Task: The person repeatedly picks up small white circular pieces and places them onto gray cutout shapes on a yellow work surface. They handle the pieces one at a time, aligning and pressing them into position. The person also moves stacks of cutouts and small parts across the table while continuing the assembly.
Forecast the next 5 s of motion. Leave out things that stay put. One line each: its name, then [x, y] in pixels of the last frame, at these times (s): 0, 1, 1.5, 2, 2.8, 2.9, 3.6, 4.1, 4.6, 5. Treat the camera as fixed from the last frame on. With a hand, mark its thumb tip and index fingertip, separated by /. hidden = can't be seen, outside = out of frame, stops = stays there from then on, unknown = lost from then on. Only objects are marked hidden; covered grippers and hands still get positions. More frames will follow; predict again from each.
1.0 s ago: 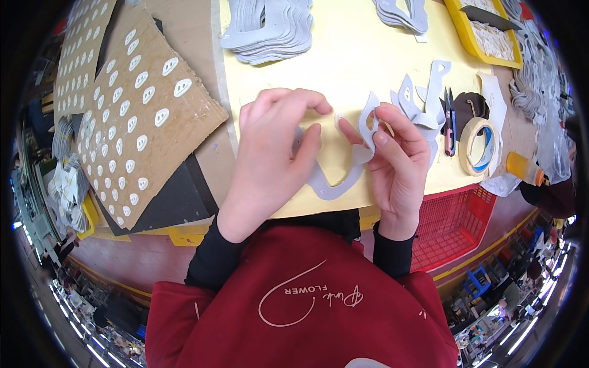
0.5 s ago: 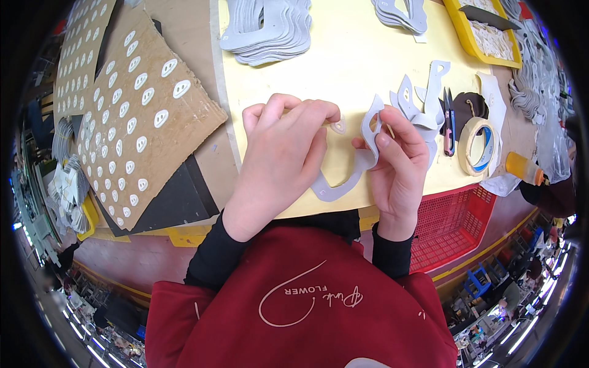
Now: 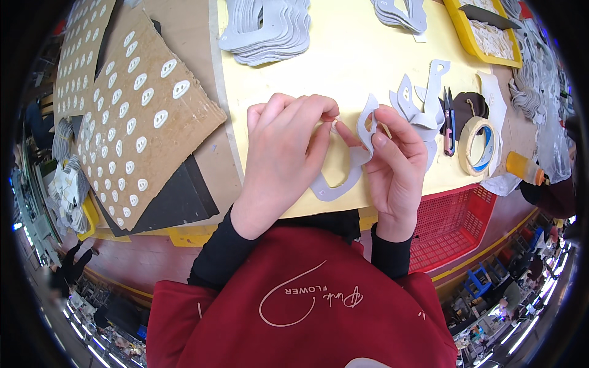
gray U-shaped fabric cutout: [354, 171] [359, 172] [364, 193] [340, 182] stops
left hand: [325, 127]/[331, 116] [304, 133]/[326, 127] [327, 129]/[325, 119] [320, 129]/[321, 121] [324, 128]/[323, 123] [323, 129]/[323, 124] [320, 131]/[323, 121] [330, 126]/[327, 116] [325, 134]/[327, 115] [322, 135]/[334, 112]
right hand: [376, 139]/[378, 109] [373, 141]/[374, 113] [355, 150]/[354, 128] [344, 138]/[344, 128] [343, 138]/[344, 128] [343, 137]/[346, 126] [347, 138]/[355, 107] stops

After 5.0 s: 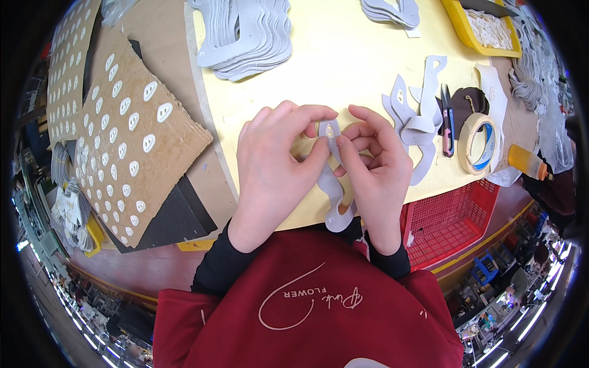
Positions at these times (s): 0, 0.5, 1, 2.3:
left hand: [314, 144]/[325, 120] [321, 142]/[330, 126] [321, 143]/[330, 126] [313, 132]/[309, 125]
right hand: [341, 142]/[349, 109] [341, 146]/[349, 112] [341, 140]/[348, 112] [339, 139]/[341, 121]

